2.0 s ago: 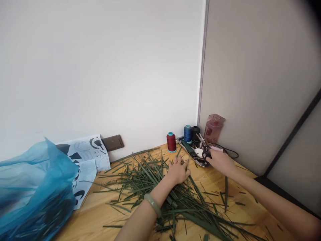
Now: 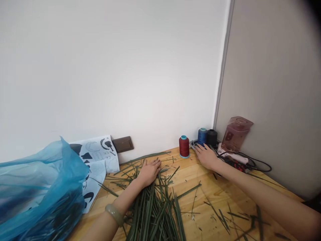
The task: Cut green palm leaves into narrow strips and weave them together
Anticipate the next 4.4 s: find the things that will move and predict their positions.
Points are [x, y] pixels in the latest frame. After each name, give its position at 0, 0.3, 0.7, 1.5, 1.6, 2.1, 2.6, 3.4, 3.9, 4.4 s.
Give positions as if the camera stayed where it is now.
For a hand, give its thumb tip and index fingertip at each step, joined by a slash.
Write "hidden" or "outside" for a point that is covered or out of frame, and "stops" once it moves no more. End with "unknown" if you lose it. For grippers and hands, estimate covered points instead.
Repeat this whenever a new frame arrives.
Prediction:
bundle of long green palm leaf strips: [153, 211] [155, 211] [156, 216] [153, 203] [153, 203] [157, 217] [157, 234] [166, 239] outside [168, 230]
left hand: [160, 169]/[163, 163] [159, 160]/[157, 152] [162, 172]/[162, 168] [136, 166]/[138, 162] [136, 166]/[135, 160] [120, 197]/[118, 183] outside/[107, 214] outside/[138, 235] unknown
right hand: [195, 157]/[192, 152] [190, 163]/[189, 156] [179, 170]/[183, 171] [143, 165]/[142, 161] [139, 168]/[138, 163] [184, 168]/[184, 159] [186, 195]/[189, 174] [174, 206]/[183, 185] [155, 218]/[157, 194] [152, 211]/[147, 198]

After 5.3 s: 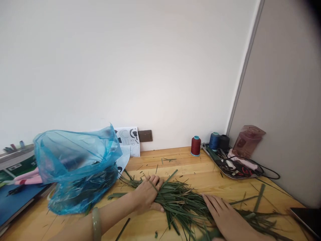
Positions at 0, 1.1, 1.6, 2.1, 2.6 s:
bundle of long green palm leaf strips: [186, 203] [178, 192] [170, 194] [172, 193] [182, 186]
left hand: [165, 213]/[165, 184] [166, 192]/[163, 186] [176, 184]/[174, 179] unknown
right hand: [214, 237]/[202, 198] [187, 188]/[189, 187] [172, 171]/[172, 170] [170, 172]/[168, 172] [172, 160]/[170, 164]

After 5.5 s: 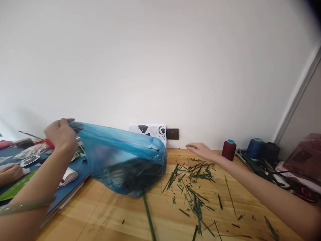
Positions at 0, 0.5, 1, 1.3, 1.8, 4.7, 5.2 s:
bunch of short green palm leaf scraps: [193, 184] [192, 191] [201, 213] [200, 216] [206, 216] hidden hidden
blue plastic bag: [125, 159] [113, 168] stops
left hand: [68, 119]/[77, 118] [124, 223]/[135, 215] [159, 204]/[165, 196] [175, 200]/[170, 183] [191, 198]/[186, 183] unknown
right hand: [187, 148]/[185, 148] [186, 176]/[182, 165] [204, 184]/[197, 175] [254, 191]/[256, 183] [223, 173]/[227, 166] outside outside

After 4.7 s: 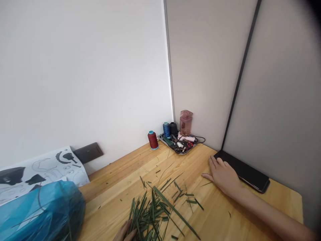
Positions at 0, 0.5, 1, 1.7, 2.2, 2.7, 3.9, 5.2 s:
bunch of short green palm leaf scraps: hidden hidden [153, 212] [150, 223] [150, 223] [150, 223] [153, 218] [154, 208]
red thread spool: [153, 140] [153, 140] [153, 140] [153, 140] [153, 140] [153, 140] [153, 140] [166, 107]
right hand: [202, 172]/[208, 159] [204, 208]/[199, 184] outside/[184, 210] [176, 194]/[171, 172] [162, 181]/[161, 168] [152, 167]/[149, 162] [163, 138]/[164, 137] [162, 108]/[167, 98]

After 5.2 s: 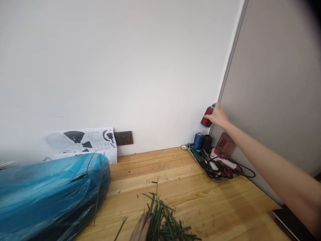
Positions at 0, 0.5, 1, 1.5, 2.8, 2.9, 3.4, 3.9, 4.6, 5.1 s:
bunch of short green palm leaf scraps: [165, 224] [165, 224] [173, 234] [164, 230] [155, 234] [154, 233] [147, 237] [147, 230] [153, 216] [155, 212]
red thread spool: [208, 116] [207, 128] stops
right hand: [203, 116]/[213, 107] [207, 119]/[209, 118] [167, 194]/[166, 174] [161, 185]/[157, 176] [154, 236]/[156, 210] [153, 239]/[153, 214] outside/[143, 221] [143, 232]/[144, 215] [144, 206]/[140, 204] [148, 195]/[146, 197]

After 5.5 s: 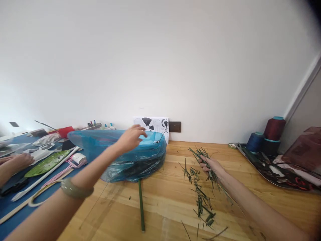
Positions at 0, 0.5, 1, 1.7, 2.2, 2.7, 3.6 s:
bunch of short green palm leaf scraps: [208, 167] [153, 141] [147, 146] [141, 151] stops
small bunch of green leaf clippings: [202, 199] [202, 199] [202, 199] [202, 199] [197, 197] [201, 198] [191, 183]
blue plastic bag: [128, 155] [126, 153] [129, 146] [122, 147] [122, 147] [122, 147] [126, 147]
left hand: [145, 142]/[150, 140] [126, 117]/[123, 121] [125, 106]/[122, 110] [171, 190]/[165, 174] [186, 173]/[185, 166] [192, 220]/[184, 183] [138, 169]/[146, 166]
right hand: [199, 153]/[196, 155] [146, 134]/[145, 137] unknown

